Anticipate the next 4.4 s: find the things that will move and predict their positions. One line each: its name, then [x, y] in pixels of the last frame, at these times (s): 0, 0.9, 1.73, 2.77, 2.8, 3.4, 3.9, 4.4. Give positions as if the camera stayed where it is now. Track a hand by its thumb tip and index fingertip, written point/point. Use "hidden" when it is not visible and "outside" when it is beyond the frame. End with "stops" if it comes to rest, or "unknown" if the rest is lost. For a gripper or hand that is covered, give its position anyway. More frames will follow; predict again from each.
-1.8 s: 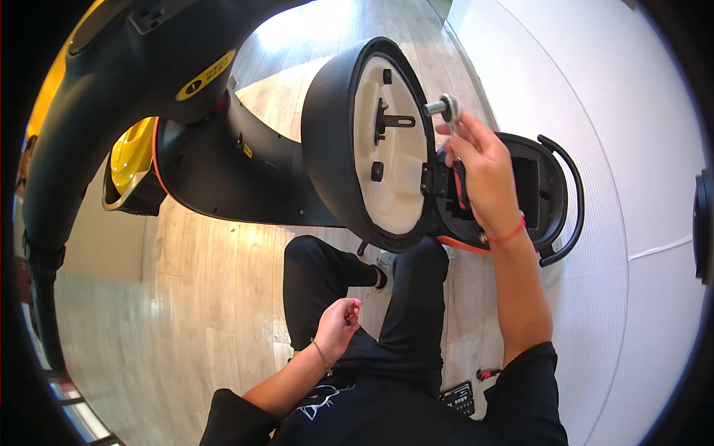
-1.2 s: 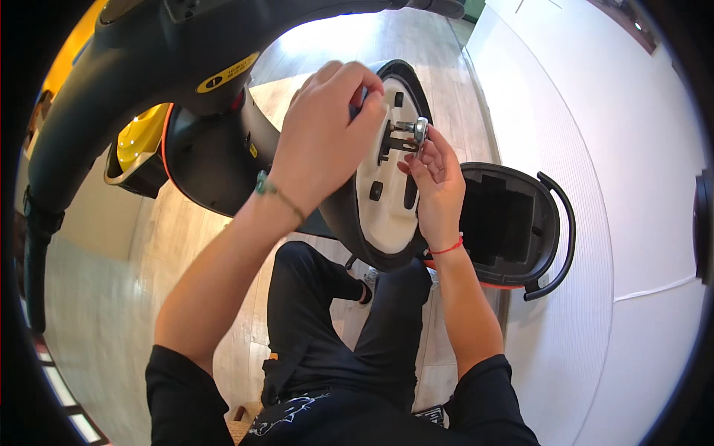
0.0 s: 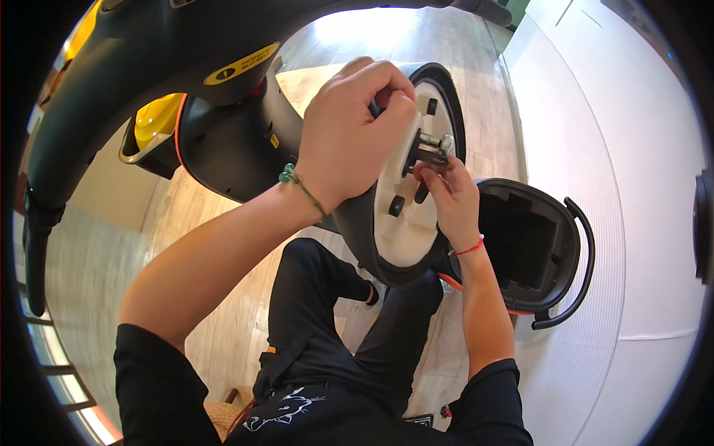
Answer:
ratchet socket wrench with black and red handle: [435, 167] [443, 172] [461, 123] [445, 187] [446, 186] [452, 163] [459, 124] [470, 170]
black scooter seat with cream underside: [399, 178] [404, 200] [407, 184] [407, 176] stops
left hand: [394, 99]/[401, 102] [409, 98]/[409, 100] [395, 96]/[402, 101] [391, 99]/[397, 105] [392, 100]/[398, 105] [391, 99]/[399, 105] [391, 98]/[397, 104] [397, 100]/[397, 104]
right hand: [423, 174]/[427, 148] [426, 190]/[430, 172] [466, 107]/[457, 96] [431, 200]/[422, 185] [431, 199]/[423, 185] [430, 176]/[432, 164] [461, 112]/[453, 99] [449, 179]/[449, 163]

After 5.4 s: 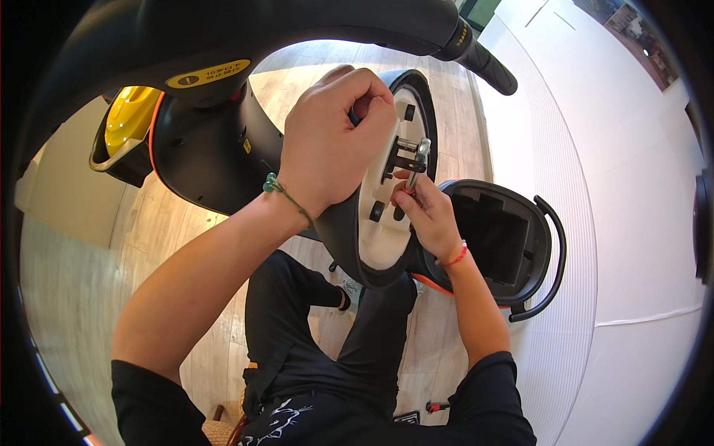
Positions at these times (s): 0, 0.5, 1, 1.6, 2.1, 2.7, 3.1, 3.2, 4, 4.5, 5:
ratchet socket wrench with black and red handle: [413, 178] [430, 125] [440, 171] [412, 184] [428, 156] [431, 143] [446, 155] [441, 172] [417, 186] [418, 167] [440, 134]
left hand: [374, 104]/[379, 110] [378, 104]/[381, 110] [384, 105]/[384, 109] [388, 106]/[384, 110] [381, 105]/[383, 111] [383, 108]/[382, 110] [384, 108]/[383, 111] [384, 107]/[383, 110] [382, 108]/[378, 110] [383, 107]/[379, 108] [394, 107]/[388, 109]
right hand: [397, 195]/[394, 181] [436, 109]/[425, 98] [419, 177]/[418, 167] [395, 200]/[387, 184] [414, 163]/[413, 151] [436, 137]/[428, 124] [434, 160]/[431, 151] [424, 178]/[419, 168] [404, 200]/[394, 192] [400, 181]/[394, 169] [442, 116]/[430, 103]

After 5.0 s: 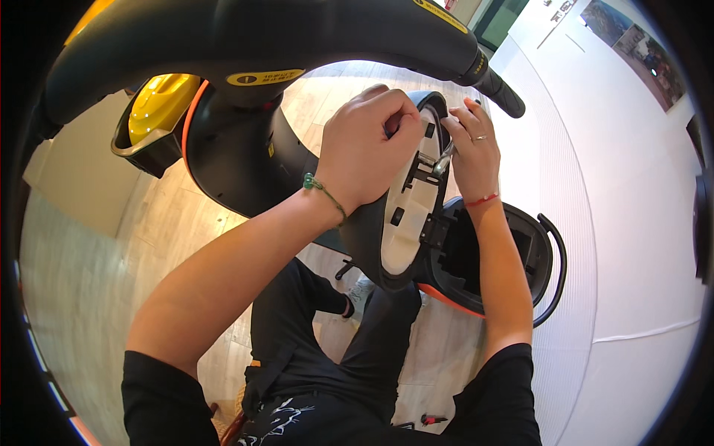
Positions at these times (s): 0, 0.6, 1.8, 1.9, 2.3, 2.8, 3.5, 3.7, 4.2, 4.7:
ratchet socket wrench with black and red handle: [450, 149] [443, 190] [436, 165] [442, 150] [444, 157] [461, 171] [428, 196] [423, 195] [445, 143] [446, 154]
left hand: [411, 122]/[405, 123] [400, 117]/[402, 123] [398, 115]/[401, 122] [397, 115]/[401, 122] [404, 121]/[400, 123] [400, 119]/[401, 124] [398, 117]/[402, 123] [399, 117]/[402, 124] [406, 121]/[403, 122] [405, 120]/[401, 121]
right hand: [453, 133]/[442, 120] [431, 188]/[429, 182] [429, 173]/[427, 158] [443, 143]/[435, 130] [442, 138]/[438, 129] [443, 168]/[440, 168] [403, 202]/[402, 197] [400, 200]/[398, 191] [442, 128]/[437, 113] [437, 138]/[436, 129]

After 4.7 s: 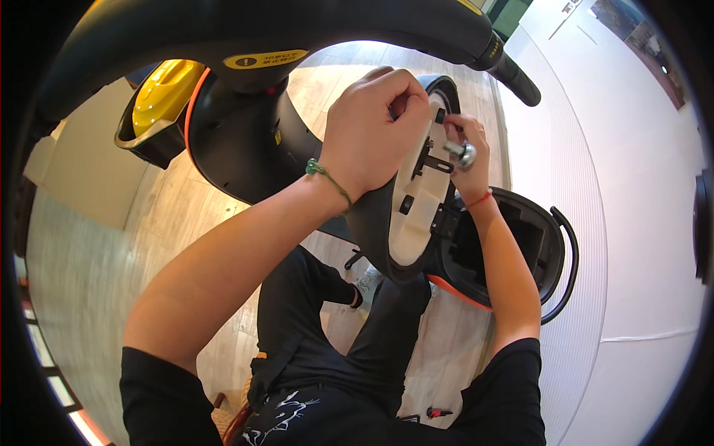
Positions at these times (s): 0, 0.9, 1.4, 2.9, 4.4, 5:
ratchet socket wrench with black and red handle: [461, 143] [436, 187] [462, 130] [449, 137] [447, 162] [464, 119]
left hand: [419, 106]/[415, 107] [411, 103]/[414, 110] [417, 103]/[417, 107] [406, 100]/[410, 105] [404, 99]/[409, 106] [410, 99]/[413, 107]
right hand: [451, 126]/[450, 117] [416, 184]/[413, 182] [463, 111]/[451, 96] [427, 140]/[432, 153] [439, 171]/[434, 155] [461, 128]/[455, 116]

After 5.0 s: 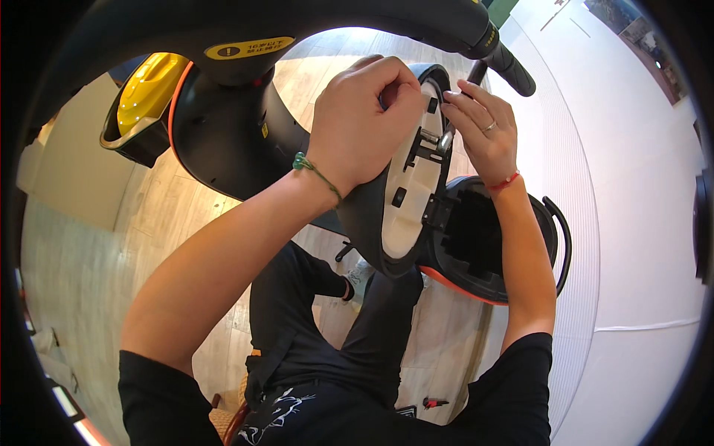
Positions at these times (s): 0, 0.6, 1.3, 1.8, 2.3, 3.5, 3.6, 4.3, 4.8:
ratchet socket wrench with black and red handle: [459, 109] [454, 148] [439, 175] [439, 171] [457, 102] [449, 137] [448, 138] [455, 140] [459, 142]
right hand: [456, 119]/[449, 106] [444, 150]/[442, 134] [429, 171]/[425, 162] [425, 172]/[423, 162] [458, 109]/[450, 102] [437, 128]/[433, 135] stops

